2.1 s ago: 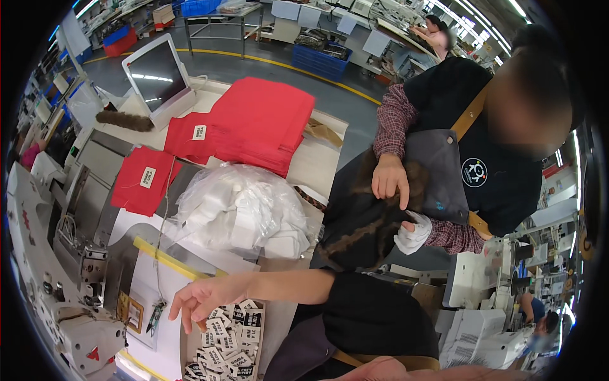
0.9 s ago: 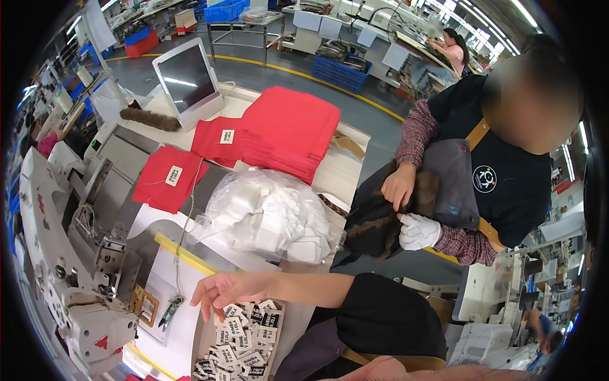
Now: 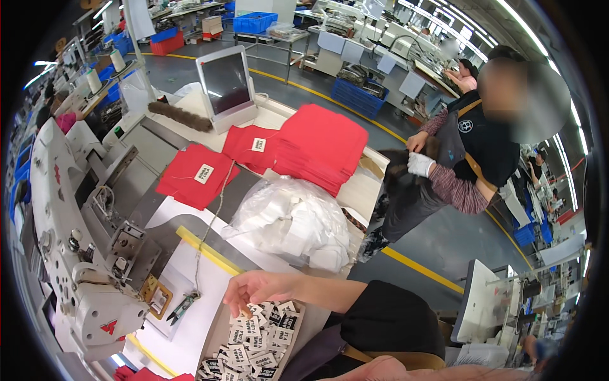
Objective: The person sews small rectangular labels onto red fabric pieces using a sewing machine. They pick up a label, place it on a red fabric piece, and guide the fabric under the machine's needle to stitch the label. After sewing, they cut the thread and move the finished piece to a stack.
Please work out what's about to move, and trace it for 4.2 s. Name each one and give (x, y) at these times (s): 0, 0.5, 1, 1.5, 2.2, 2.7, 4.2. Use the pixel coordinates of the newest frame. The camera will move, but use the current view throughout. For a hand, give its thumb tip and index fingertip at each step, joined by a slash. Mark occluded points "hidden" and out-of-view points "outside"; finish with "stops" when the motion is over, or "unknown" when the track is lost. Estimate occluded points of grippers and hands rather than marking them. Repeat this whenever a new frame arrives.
thread snips: (183, 307) (183, 307) (183, 307) (183, 307) (183, 307) (198, 291) (217, 291)
small white backing piece: hidden hidden hidden hidden (280, 240) (228, 286) hidden
left hand: (134, 380)/(122, 374) outside outside outside (170, 372)/(159, 365) (200, 297)/(197, 283) (177, 330)/(178, 326)
right hand: (254, 304)/(227, 303) (265, 223)/(259, 218) (261, 223)/(258, 212) (258, 221)/(262, 212) (269, 221)/(270, 221) (232, 262)/(234, 261) (267, 233)/(250, 228)

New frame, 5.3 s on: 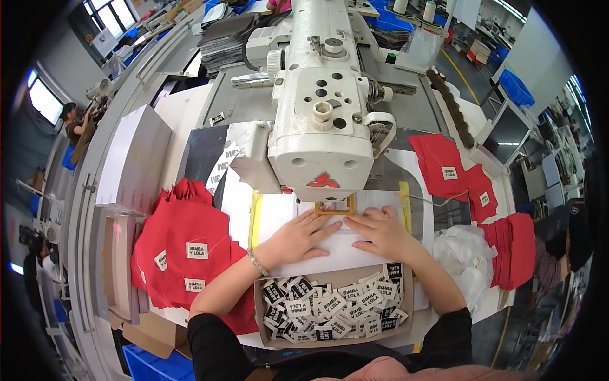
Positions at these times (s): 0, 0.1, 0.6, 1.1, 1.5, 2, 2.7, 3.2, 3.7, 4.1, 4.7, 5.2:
thread snips: (377, 248) (377, 248) (377, 248) (377, 248) (377, 248) (377, 248) (377, 248) (396, 243) (403, 250) stops
red fabric piece: hidden hidden hidden hidden hidden hidden (522, 240) (521, 236) (521, 236) (522, 240) (494, 254) (402, 281)
left hand: (327, 255)/(339, 223) (327, 255)/(339, 222) (329, 255)/(337, 218) (331, 249)/(330, 208) (333, 247)/(329, 205) (307, 247)/(310, 210) (338, 261)/(349, 245) (374, 244)/(377, 236) (382, 245)/(380, 239) (363, 244)/(371, 234) (368, 263)/(387, 250) (381, 282)/(410, 275)
right hand: (356, 247)/(349, 221) (357, 245)/(349, 219) (358, 241)/(348, 215) (357, 240)/(348, 217) (354, 241)/(345, 218) (353, 240)/(348, 216) (515, 262)/(517, 258) (513, 265)/(514, 263) (515, 258)/(515, 260) (521, 262)/(522, 262) (495, 244)/(499, 241) (405, 272)/(404, 266)

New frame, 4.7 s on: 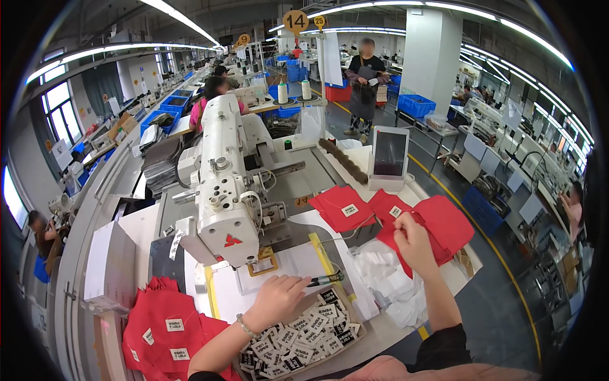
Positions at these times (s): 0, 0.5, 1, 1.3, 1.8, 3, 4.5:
red fabric piece: (402, 240) (324, 293) (323, 311) (308, 303) (298, 291) (318, 270) (315, 271)
left hand: (301, 296)/(308, 280) (307, 299)/(319, 283) (292, 302)/(300, 293) (278, 295)/(286, 287) (261, 288)/(266, 280) (292, 298)/(296, 293) (288, 299)/(292, 294)
right hand: (398, 233)/(400, 228) (324, 287)/(323, 283) (312, 305)/(305, 302) (317, 311)/(314, 301) (322, 289)/(318, 289) (337, 289)/(333, 277) (333, 287)/(330, 272)

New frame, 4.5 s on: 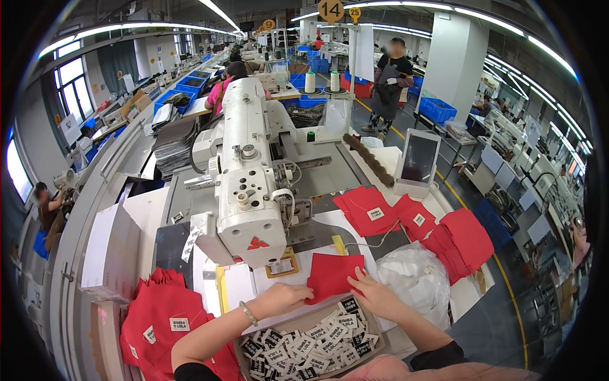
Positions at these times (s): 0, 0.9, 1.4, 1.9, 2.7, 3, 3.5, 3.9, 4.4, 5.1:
red fabric piece: (335, 276) (334, 275) (334, 273) (329, 271) (314, 270) (295, 272) (287, 274) stops
left hand: (304, 303)/(309, 298) (301, 307)/(306, 301) (300, 300)/(302, 296) (294, 299)/(297, 294) (281, 297)/(283, 291) (264, 297)/(266, 292) (261, 299)/(269, 289) (261, 292)/(265, 284) (264, 297)/(261, 286) (263, 301)/(259, 291)
right hand: (353, 294)/(350, 278) (361, 288)/(355, 279) (361, 292)/(358, 285) (362, 286)/(356, 282) (347, 284)/(335, 280) (327, 280)/(318, 277) (319, 278)/(315, 276) (317, 269)/(313, 266) (320, 274)/(313, 272) (322, 272)/(314, 267)

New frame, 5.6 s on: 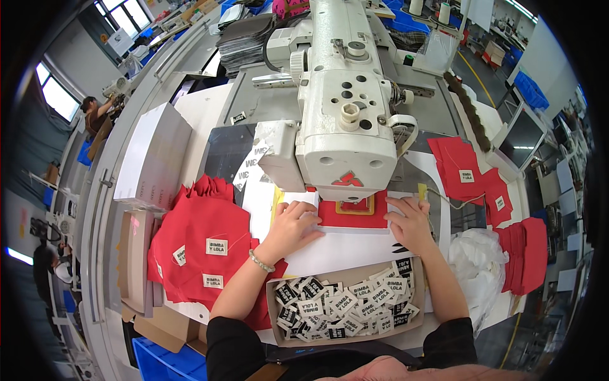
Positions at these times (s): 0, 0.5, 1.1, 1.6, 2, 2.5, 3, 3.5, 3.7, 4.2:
cardboard box of labels: (345, 302) (345, 302) (345, 302) (345, 302) (345, 302) (345, 302) (345, 302) (352, 295) (363, 277) (363, 280)
left hand: (319, 235)/(319, 224) (318, 235)/(318, 225) (319, 234)/(317, 226) (319, 234)/(318, 228) (319, 235)/(319, 229) (319, 234)/(320, 230) (314, 253)/(322, 244) (324, 266)/(333, 263) (343, 273)/(352, 262) (347, 291)/(354, 275)
right hand: (394, 222)/(389, 220) (394, 224)/(390, 223) (394, 229)/(390, 228) (393, 232)/(388, 229) (386, 227)/(386, 217) (385, 224)/(386, 211) (389, 226)/(385, 215) (402, 260)/(392, 255) (414, 251)/(407, 245) (414, 250)/(406, 246)

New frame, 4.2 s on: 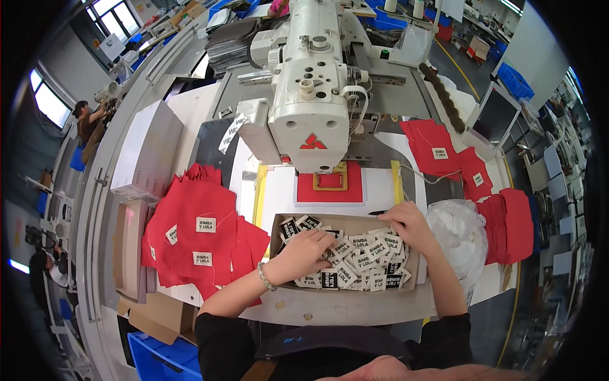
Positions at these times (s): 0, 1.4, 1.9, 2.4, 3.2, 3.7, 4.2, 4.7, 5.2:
white Bimba y Lola label: hidden (353, 248) (343, 220) (332, 183) (334, 181) (332, 182) (328, 182) stops
left hand: (329, 264)/(335, 247) (329, 252)/(336, 234) (323, 221)/(327, 208) (309, 212)/(317, 197) (335, 214)/(329, 187) (338, 215)/(331, 192) (344, 213)/(340, 190) (344, 219)/(344, 199) (312, 222)/(309, 200)
right hand: (392, 222)/(383, 218) (361, 251)/(361, 247) (356, 218)/(354, 208) (341, 182)/(341, 178) (338, 177)/(338, 170) (337, 178)/(339, 174) (336, 179)/(337, 174) (351, 186)/(343, 181) (343, 196)/(333, 188)

